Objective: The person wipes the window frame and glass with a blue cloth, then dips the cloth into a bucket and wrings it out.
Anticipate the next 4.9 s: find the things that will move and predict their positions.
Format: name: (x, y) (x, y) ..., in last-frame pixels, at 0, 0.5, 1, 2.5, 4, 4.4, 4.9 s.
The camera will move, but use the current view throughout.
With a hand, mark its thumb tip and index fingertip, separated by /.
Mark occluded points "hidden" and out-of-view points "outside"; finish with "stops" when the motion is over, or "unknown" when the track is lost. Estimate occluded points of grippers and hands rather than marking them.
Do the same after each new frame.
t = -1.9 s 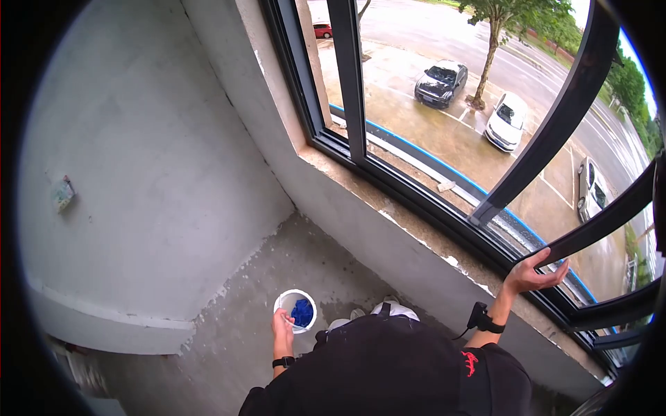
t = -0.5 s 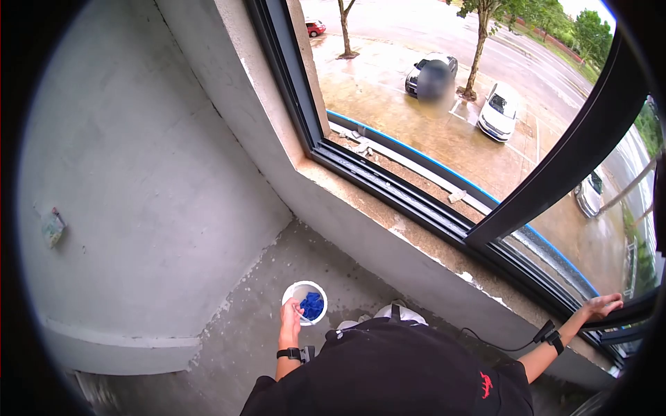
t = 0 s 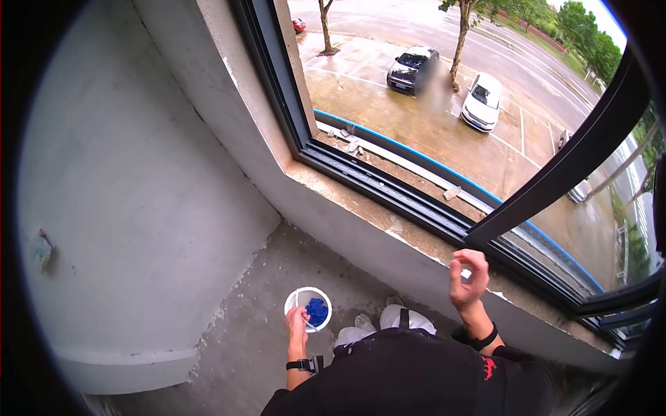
white plastic bucket: (308, 310) (332, 304) (338, 302) (348, 297) stops
blue cloth: (316, 311) (334, 313) (351, 313) (357, 304) (350, 295) stops
left hand: (303, 308)/(302, 310) (335, 318)/(334, 315) (350, 308)/(349, 308) (349, 299)/(351, 301) (346, 297)/(349, 298) (345, 301)/(345, 303) (348, 305)/(348, 291)
right hand: (458, 267)/(466, 261) (345, 316)/(336, 308) (356, 309)/(350, 302) (359, 301)/(358, 300) (348, 303)/(348, 298) stops

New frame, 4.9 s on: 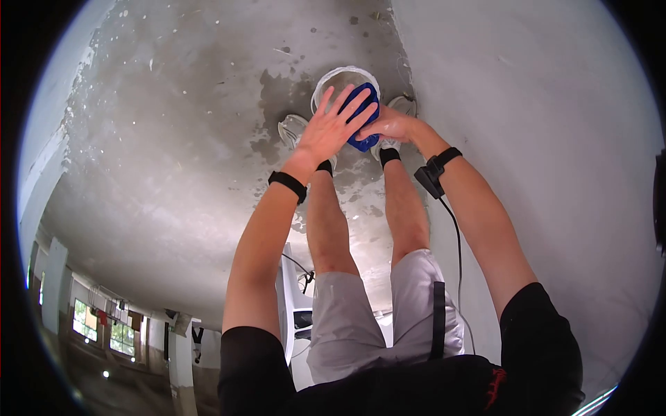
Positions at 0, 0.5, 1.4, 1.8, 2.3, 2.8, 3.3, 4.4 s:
blue cloth: (362, 116) (360, 127) (364, 122) (359, 114) (371, 107) (373, 120) (375, 132) (375, 161)
left hand: (344, 127)/(373, 101) (344, 128)/(362, 108) (350, 118)/(375, 93) (343, 121)/(354, 100) (363, 114)/(359, 75) (377, 146)/(351, 109) (365, 123)/(360, 119) (393, 233)/(392, 222)
right hand: (359, 138)/(351, 114) (349, 149)/(359, 112) (350, 146)/(347, 124) (352, 141)/(354, 113) (367, 115)/(368, 106) (391, 111)/(381, 108) (404, 116)/(379, 110) (399, 141)/(395, 116)

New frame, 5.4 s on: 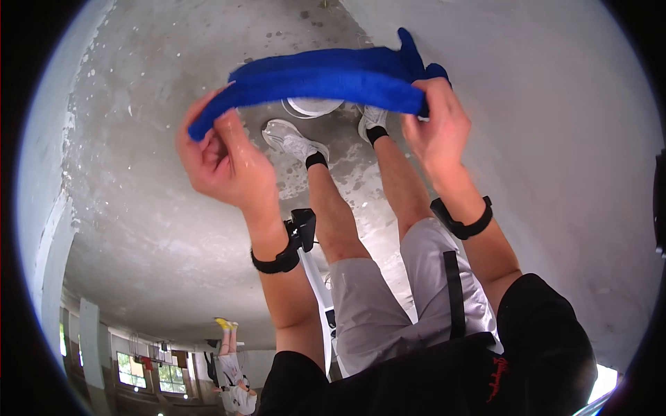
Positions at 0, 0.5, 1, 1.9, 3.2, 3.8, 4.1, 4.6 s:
blue cloth: (317, 79) (285, 115) (288, 107) (320, 99) (335, 124) (340, 128) (335, 131) (340, 133)
left hand: (223, 103)/(209, 99) (198, 163)/(182, 156) (173, 165)/(171, 161) (321, 142)/(308, 109) (356, 157)/(328, 107) (349, 149)/(344, 113) (346, 139)/(345, 109) (337, 121)/(311, 134)
right hand: (408, 99)/(416, 91) (390, 120)/(392, 108) (389, 124)/(392, 112) (350, 106)/(340, 105) (354, 146)/(350, 128) (362, 101)/(335, 87) (370, 124)/(320, 121) (346, 160)/(333, 133)

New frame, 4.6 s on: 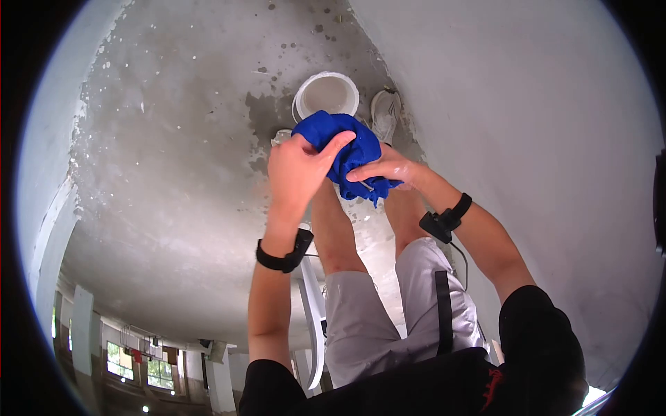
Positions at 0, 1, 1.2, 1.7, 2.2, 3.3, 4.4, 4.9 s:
blue cloth: (346, 152) (347, 144) (341, 139) (328, 108) (341, 130) (341, 122) (330, 120) (323, 110)
left hand: (344, 140)/(319, 150) (346, 112)/(340, 95) (357, 98)/(339, 96) (321, 85)/(310, 88) (326, 151)/(329, 111) (315, 115)/(323, 92) (320, 131)/(319, 110) (332, 118)/(329, 112)
right hand: (350, 178)/(339, 150) (354, 152)/(329, 145) (330, 168)/(320, 139) (322, 133)/(340, 109) (339, 144)/(333, 140) (352, 95)/(334, 111) (336, 141)/(345, 127) (340, 115)/(333, 97)

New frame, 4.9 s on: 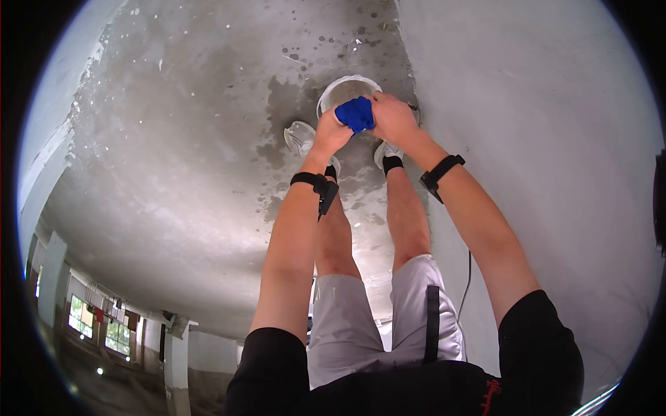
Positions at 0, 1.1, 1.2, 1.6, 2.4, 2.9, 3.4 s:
blue cloth: (355, 114) (382, 126) (388, 128) (360, 140) (358, 125) (364, 144) (355, 126)
left hand: (362, 124)/(360, 118) (358, 109)/(365, 96) (360, 108)/(367, 97) (343, 112)/(356, 105) (344, 132)/(356, 109) (347, 130)/(365, 118) (344, 130)/(353, 116)
right hand: (370, 123)/(367, 104) (396, 98)/(375, 110) (395, 96)/(365, 110) (357, 151)/(353, 152) (354, 146)/(362, 113) (358, 152)/(348, 144) (358, 141)/(361, 123)

